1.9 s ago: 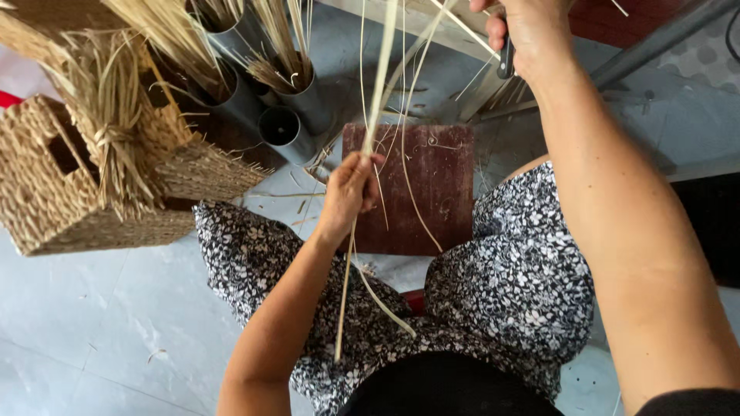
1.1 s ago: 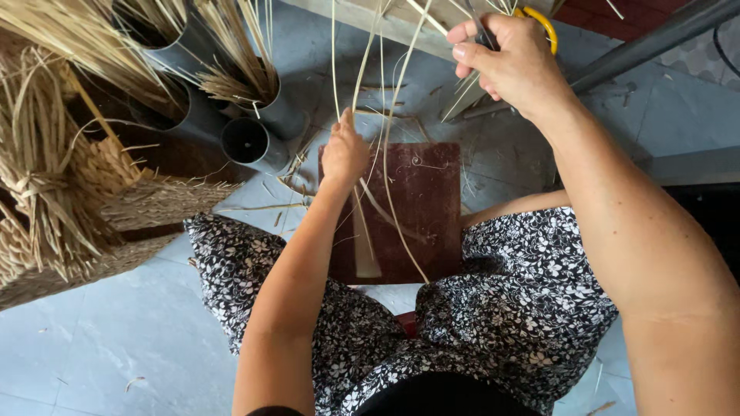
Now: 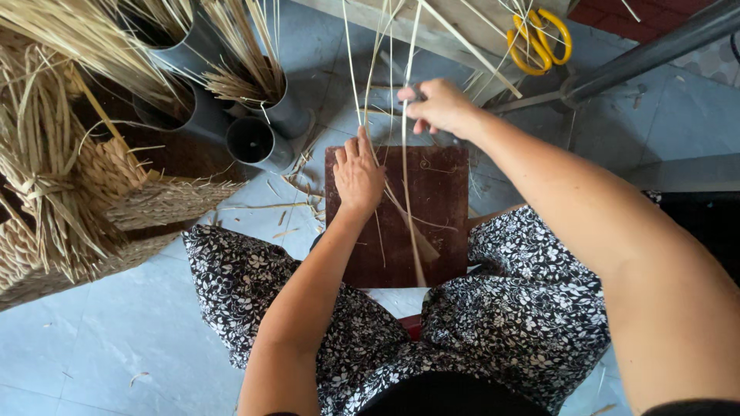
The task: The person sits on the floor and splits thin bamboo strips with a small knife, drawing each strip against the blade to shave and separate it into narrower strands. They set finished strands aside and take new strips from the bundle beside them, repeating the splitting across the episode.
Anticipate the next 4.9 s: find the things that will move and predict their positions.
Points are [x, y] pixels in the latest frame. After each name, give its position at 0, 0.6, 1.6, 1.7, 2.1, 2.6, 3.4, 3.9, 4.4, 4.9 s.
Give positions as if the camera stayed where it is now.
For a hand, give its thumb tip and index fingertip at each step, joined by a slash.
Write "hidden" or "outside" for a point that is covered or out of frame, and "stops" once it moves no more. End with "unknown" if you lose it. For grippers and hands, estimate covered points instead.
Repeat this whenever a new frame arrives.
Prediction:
small black-handled knife: [405, 86] [529, 53] [432, 58] [386, 103] [331, 286] [407, 313] [394, 362] stops
split bamboo strands: [365, 125] [365, 118] [363, 160] stops
long thin bamboo strip: [406, 98] [487, 55] [352, 55] [330, 107] [325, 232] [332, 311] [338, 354] [339, 354] [346, 340] [339, 365]
left hand: [385, 169]/[358, 119] [388, 160]/[363, 119] [197, 334]/[194, 311] [169, 339]/[158, 317] [300, 292]/[301, 238] [329, 300]/[334, 278] [355, 326]/[350, 311] [358, 331]/[351, 315] [361, 328]/[351, 318] [354, 338]/[347, 319]
right hand: [398, 106]/[390, 91] outside [403, 36]/[392, 46] [353, 120]/[343, 128] [309, 322]/[310, 321] [413, 309]/[368, 287] [408, 361]/[372, 289] [408, 363]/[372, 292] [409, 361]/[376, 299] [408, 352]/[369, 291]

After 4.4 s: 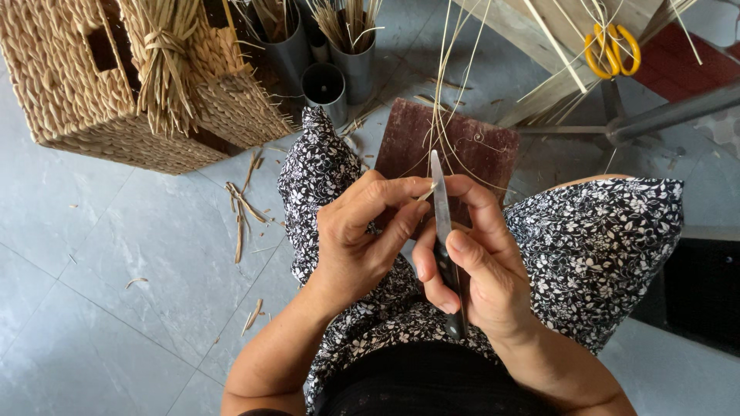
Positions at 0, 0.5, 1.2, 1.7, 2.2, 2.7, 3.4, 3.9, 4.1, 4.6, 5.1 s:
small black-handled knife: [445, 240] [446, 236] [450, 221] [466, 210] [444, 218] [443, 222] [403, 217] [364, 250] [372, 246] [410, 226] [380, 255]
long thin bamboo strip: [358, 283] [346, 304] [354, 228] [423, 180] [424, 173] [449, 141] [412, 124] [404, 109] [402, 97] [429, 119] [426, 75]
left hand: [422, 206]/[426, 181] [416, 210]/[419, 184] [419, 200]/[421, 185] [425, 196]/[425, 175] [415, 191]/[415, 177] [434, 170]/[432, 152] [405, 139]/[400, 95] [413, 74]/[410, 87] [422, 68]/[413, 63] [420, 144]/[413, 145] [434, 69]/[435, 78]
right hand: [463, 234]/[442, 184] [466, 224]/[439, 175] [466, 216]/[439, 166] [474, 189]/[454, 158] [455, 197]/[429, 169] [446, 189]/[417, 165] [401, 190]/[378, 179] [363, 229]/[348, 220] [368, 227]/[350, 219] [408, 195]/[384, 186] [372, 235]/[360, 231]

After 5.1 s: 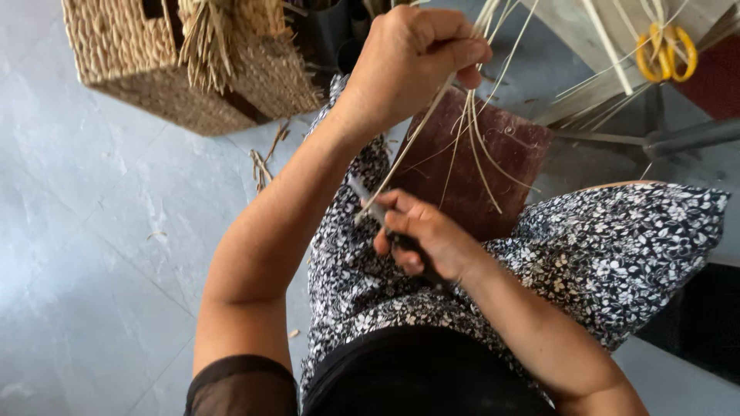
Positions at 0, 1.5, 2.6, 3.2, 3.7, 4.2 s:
small black-handled knife: [395, 232] [545, 86] [657, 87] [580, 211] [464, 240] [654, 304]
long thin bamboo strip: [468, 52] [511, 117] [515, 124] [461, 179] [448, 225] [457, 211]
left hand: [478, 44]/[478, 55] [494, 154]/[505, 144] [280, 197]/[312, 169] [416, 216]/[433, 207] [415, 243]/[430, 223] [399, 251]/[416, 247]
right hand: [391, 211]/[378, 207] [532, 93]/[531, 88] [662, 47]/[636, 74] [583, 202]/[557, 171] [462, 248]/[464, 213] [687, 266]/[691, 251]

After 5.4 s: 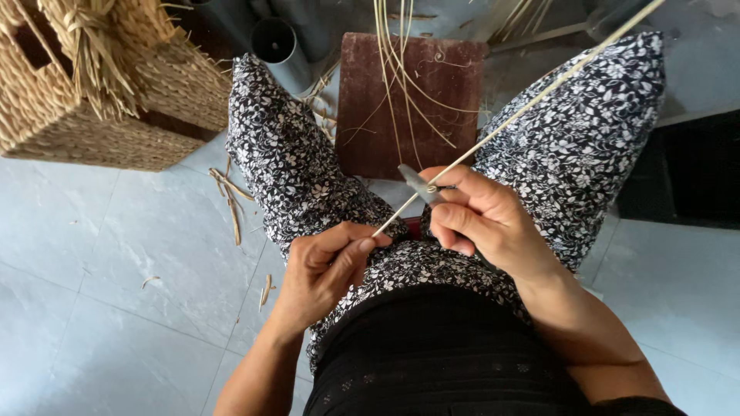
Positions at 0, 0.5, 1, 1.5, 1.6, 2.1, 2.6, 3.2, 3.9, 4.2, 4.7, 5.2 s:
small black-handled knife: [444, 209] [490, 181] [439, 201] [500, 179] [519, 172] [647, 135] [447, 198] [531, 181] [482, 174] [624, 122] [429, 205] [608, 136]
long thin bamboo strip: [430, 184] [426, 193] [412, 195] [410, 203] [403, 210] [355, 196] [402, 198] [381, 192] [409, 195] [392, 201] [420, 175] [384, 188]
left hand: [369, 241]/[385, 243] [350, 256]/[364, 256] [396, 217]/[406, 209] [362, 238]/[376, 241] [357, 242]/[369, 245] [323, 234]/[340, 234] [376, 223]/[391, 223] [355, 226]/[369, 225] [373, 228]/[388, 230] [352, 232]/[369, 234] [390, 206]/[404, 207] [346, 218]/[363, 220]
right hand: [440, 207]/[417, 178] [480, 170]/[460, 147] [435, 208]/[417, 180] [496, 165]/[474, 139] [511, 156]/[492, 131] [688, 96]/[671, 58] [439, 193]/[415, 171] [519, 166]/[509, 117] [480, 161]/[455, 150] [640, 78]/[635, 44] [423, 196]/[399, 180] [624, 85]/[611, 61]

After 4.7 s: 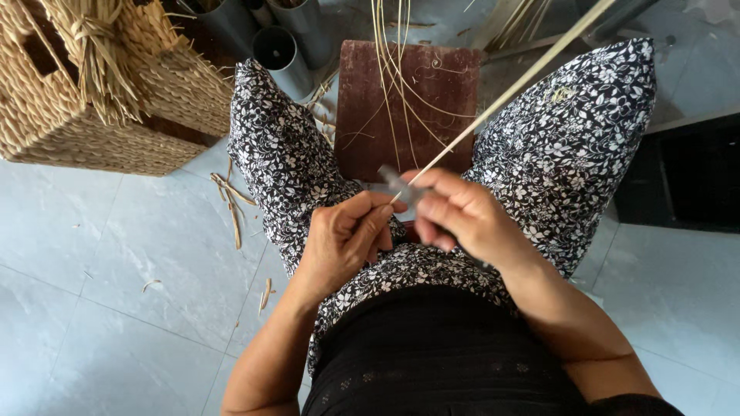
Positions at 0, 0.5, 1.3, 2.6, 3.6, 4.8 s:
small black-handled knife: [425, 208] [601, 140] [516, 187] [398, 196] [536, 128] [439, 188]
long thin bamboo strip: [416, 178] [381, 191] hidden [421, 133] [441, 148] [427, 162]
left hand: [386, 209]/[400, 210] [344, 221]/[360, 223] outside [356, 207]/[359, 193] [290, 253]/[299, 243] [407, 198]/[417, 183]
right hand: [419, 199]/[395, 183] [616, 90]/[603, 67] [513, 146]/[489, 130] [397, 193]/[377, 173] [534, 108]/[521, 79] [440, 182]/[420, 161]

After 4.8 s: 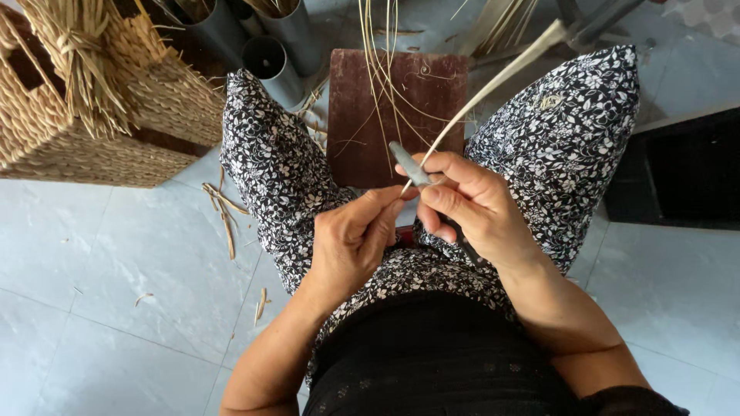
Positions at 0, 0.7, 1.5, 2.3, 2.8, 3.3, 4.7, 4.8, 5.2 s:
small black-handled knife: [431, 194] [460, 175] [563, 152] [430, 196] [557, 109] [426, 193] [493, 175] [448, 200] [423, 214]
long thin bamboo strip: [419, 169] [397, 181] [391, 191] [384, 211] [371, 212] [386, 206] [373, 195] [381, 193] [379, 188]
left hand: [400, 204]/[409, 190] [381, 212]/[395, 205] [374, 222]/[388, 217] [368, 229]/[387, 240] [353, 231]/[372, 243] [369, 224]/[388, 234] [359, 215]/[381, 223] [367, 211]/[388, 219] [369, 199]/[390, 208]
right hand: [432, 188]/[412, 168] [458, 169]/[454, 116] [570, 90]/[595, 39] [427, 192]/[405, 163] [554, 77]/[543, 47] [420, 188]/[399, 167] [487, 149]/[461, 117] [448, 191]/[414, 157] [420, 200]/[397, 172]

